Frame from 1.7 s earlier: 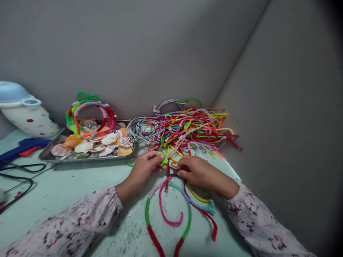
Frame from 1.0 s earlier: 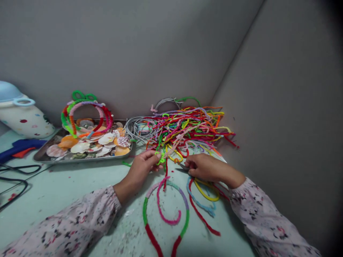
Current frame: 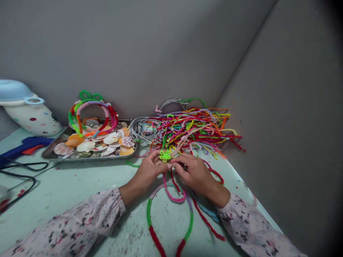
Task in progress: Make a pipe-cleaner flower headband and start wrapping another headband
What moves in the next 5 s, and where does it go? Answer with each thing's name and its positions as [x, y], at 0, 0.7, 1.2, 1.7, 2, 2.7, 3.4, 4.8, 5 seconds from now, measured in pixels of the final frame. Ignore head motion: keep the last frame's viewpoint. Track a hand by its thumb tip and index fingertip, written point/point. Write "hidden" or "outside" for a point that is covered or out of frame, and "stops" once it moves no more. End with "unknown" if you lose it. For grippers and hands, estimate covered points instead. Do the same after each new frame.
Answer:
scissors with red and yellow handles: [196, 191] [196, 191] [202, 179] [201, 178] [221, 171] [222, 152] [193, 170] [182, 167] [182, 168]
pink pipe cleaner: [171, 198] [169, 197] [165, 186] [163, 187] [162, 187] [161, 187] [160, 187] [159, 193] [159, 194]
left hand: [172, 164]/[168, 154] [174, 167]/[169, 154] [169, 160]/[165, 149] [166, 158]/[163, 149] [167, 159]/[165, 151] [163, 161]/[163, 151] [161, 161]/[162, 150] [165, 163]/[166, 152] [166, 163]/[167, 152]
right hand: [175, 165]/[170, 165] [179, 163]/[176, 167] [209, 182]/[205, 175] [207, 185]/[196, 173] [220, 175]/[204, 160] [224, 165]/[209, 144] [189, 181]/[184, 163] [177, 175]/[175, 159] [179, 174]/[174, 159]

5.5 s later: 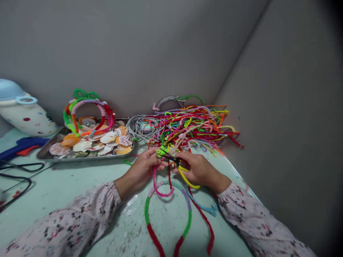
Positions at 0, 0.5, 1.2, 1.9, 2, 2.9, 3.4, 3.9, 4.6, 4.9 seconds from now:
scissors with red and yellow handles: [181, 165] [183, 165] [186, 163] [181, 164] [181, 164] [182, 165] [185, 164] [189, 162] [192, 185] [190, 195]
left hand: [164, 162]/[165, 150] [164, 162]/[166, 150] [164, 161]/[165, 150] [165, 161]/[166, 151] [165, 161]/[166, 151] [164, 163]/[166, 151] [165, 163]/[166, 151] [165, 160]/[166, 152] [160, 157]/[160, 145] [160, 157]/[161, 146]
right hand: [175, 172]/[172, 156] [177, 170]/[173, 159] [179, 167]/[178, 159] [176, 171]/[172, 157] [176, 170]/[172, 157] [177, 169]/[177, 164] [178, 169]/[179, 163] [186, 170]/[181, 154] [200, 186]/[193, 184] [175, 166]/[173, 168]

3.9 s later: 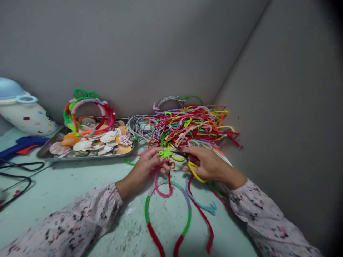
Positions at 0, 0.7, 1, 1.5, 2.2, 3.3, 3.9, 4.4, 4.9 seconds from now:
lime green pipe-cleaner flower: [165, 153] [158, 148] [158, 149] [159, 149] [164, 156] [164, 159] stops
scissors with red and yellow handles: [190, 161] [192, 184] [189, 193] stops
left hand: [165, 159]/[166, 151] [161, 156]/[161, 145] [161, 157]/[161, 146] [159, 154]/[160, 146] [166, 157]/[167, 157] [165, 159]/[166, 160] [165, 159]/[167, 160] [167, 160]/[168, 160] [168, 163]/[169, 161]
right hand: [186, 169]/[181, 153] [200, 185]/[193, 183] [175, 165]/[173, 167] [172, 164]/[171, 166] [170, 157]/[168, 157] [173, 163]/[165, 158] [174, 163]/[165, 160] [175, 158]/[168, 155] [171, 161]/[170, 160]

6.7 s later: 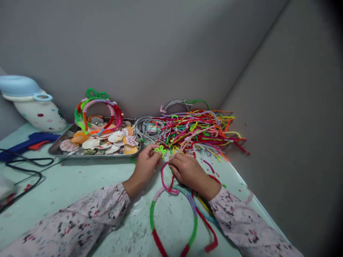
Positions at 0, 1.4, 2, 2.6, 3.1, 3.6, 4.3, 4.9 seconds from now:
lime green pipe-cleaner flower: [161, 151] [168, 157] [168, 157] [169, 158] [171, 160] [170, 159] [170, 160] [172, 163]
left hand: [162, 152]/[161, 149] [171, 160]/[171, 156] [171, 160]/[170, 156] [171, 161]/[171, 156] [173, 164]/[173, 160] [173, 163]/[170, 159] [174, 163]/[172, 160] [172, 158]/[172, 161]
right hand: [172, 166]/[169, 165] [176, 162]/[170, 159] [176, 164]/[171, 161] [174, 161]/[174, 161] [176, 163]/[175, 163] [174, 162]/[173, 161] [176, 158]/[174, 159] [175, 157]/[174, 162]

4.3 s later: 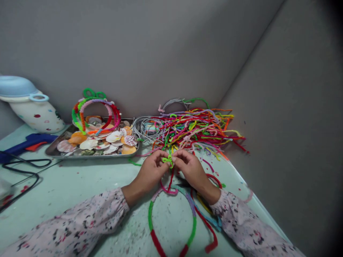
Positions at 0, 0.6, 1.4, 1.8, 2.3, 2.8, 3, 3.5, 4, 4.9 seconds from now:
left hand: [172, 163]/[170, 159] [170, 158]/[170, 161] [172, 161]/[171, 159] [171, 162]/[171, 160] [170, 162]/[172, 160] [172, 161]/[172, 159] [168, 156]/[167, 153] [169, 158]/[169, 156] [171, 160]/[171, 163] [172, 161]/[172, 162]
right hand: [174, 158]/[172, 158] [174, 157]/[173, 162] [175, 156]/[173, 161] [174, 157]/[173, 163] [174, 158]/[171, 163] [174, 157]/[172, 160] [174, 158]/[173, 161] [171, 164]/[172, 167] [175, 166]/[173, 169] [175, 164]/[174, 165]

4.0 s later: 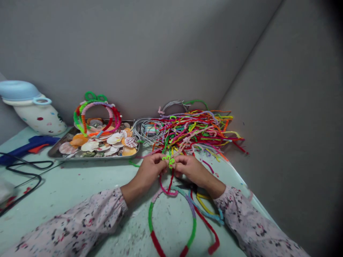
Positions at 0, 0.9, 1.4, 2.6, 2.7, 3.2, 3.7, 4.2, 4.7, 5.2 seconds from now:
right hand: [175, 167]/[173, 170] [175, 165]/[174, 167] [175, 165]/[173, 167] [173, 160]/[171, 162] [174, 161]/[171, 162] [174, 161]/[172, 164] [175, 157]/[173, 160] [173, 163]/[172, 164] stops

